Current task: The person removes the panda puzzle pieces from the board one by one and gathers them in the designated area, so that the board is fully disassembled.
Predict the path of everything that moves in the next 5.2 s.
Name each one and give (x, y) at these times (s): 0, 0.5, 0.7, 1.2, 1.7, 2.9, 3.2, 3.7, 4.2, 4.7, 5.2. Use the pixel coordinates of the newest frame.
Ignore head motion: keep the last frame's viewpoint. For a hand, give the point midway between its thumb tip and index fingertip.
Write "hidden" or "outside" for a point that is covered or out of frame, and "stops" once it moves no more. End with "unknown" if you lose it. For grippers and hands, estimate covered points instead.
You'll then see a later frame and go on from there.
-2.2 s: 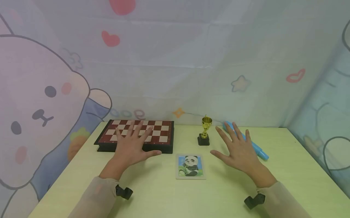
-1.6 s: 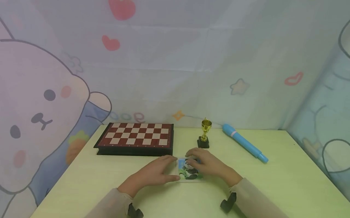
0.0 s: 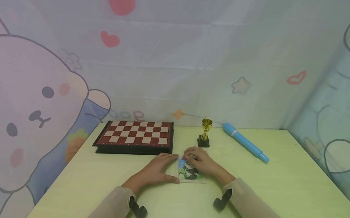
blue sky corner puzzle piece: (182, 162) (182, 161) (182, 161) (182, 160) (183, 161) (204, 155) (211, 156) stops
right hand: (183, 155) (183, 155) (182, 155) (182, 154) (181, 158) (200, 152) (207, 152) (207, 152) (206, 153) (206, 153) (205, 151)

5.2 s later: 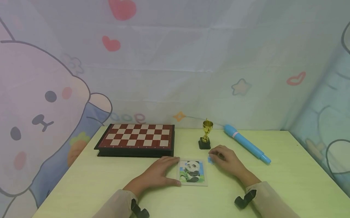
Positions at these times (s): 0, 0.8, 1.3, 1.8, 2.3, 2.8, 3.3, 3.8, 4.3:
right hand: (206, 152) (185, 159) stops

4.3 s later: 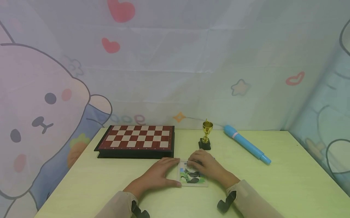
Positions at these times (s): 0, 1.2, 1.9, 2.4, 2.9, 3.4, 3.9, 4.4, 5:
panda face puzzle piece: (191, 161) (215, 159) (219, 161) stops
right hand: (186, 160) (210, 153) (216, 155) (215, 154) (216, 155) (216, 155) (216, 152) (207, 154) (192, 161)

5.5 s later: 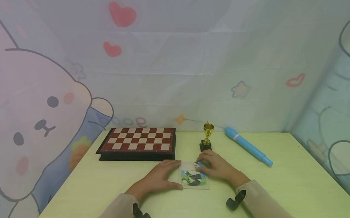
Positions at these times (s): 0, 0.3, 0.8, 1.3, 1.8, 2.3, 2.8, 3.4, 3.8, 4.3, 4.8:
panda ear and sky corner puzzle piece: (200, 165) (199, 164) (199, 163) (199, 163) (199, 162) (202, 160) (219, 157) (234, 159) (235, 161) stops
right hand: (194, 163) (195, 161) (195, 161) (195, 160) (195, 159) (197, 158) (214, 155) (228, 156) stops

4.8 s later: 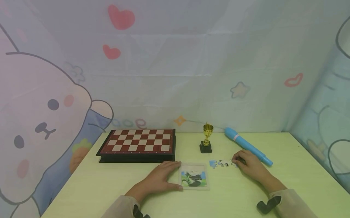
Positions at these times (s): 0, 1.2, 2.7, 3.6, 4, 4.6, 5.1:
right hand: (228, 157) (227, 155) (181, 171) stops

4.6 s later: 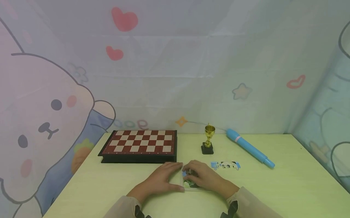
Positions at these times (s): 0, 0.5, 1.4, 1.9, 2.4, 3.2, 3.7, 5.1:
sky and bamboo edge puzzle piece: (186, 173) (186, 175) (195, 170) (213, 167) (216, 171) (215, 173) (215, 173) hidden
right hand: (182, 171) (183, 172) (190, 167) (209, 165) (212, 168) (212, 169) (212, 168) (191, 170)

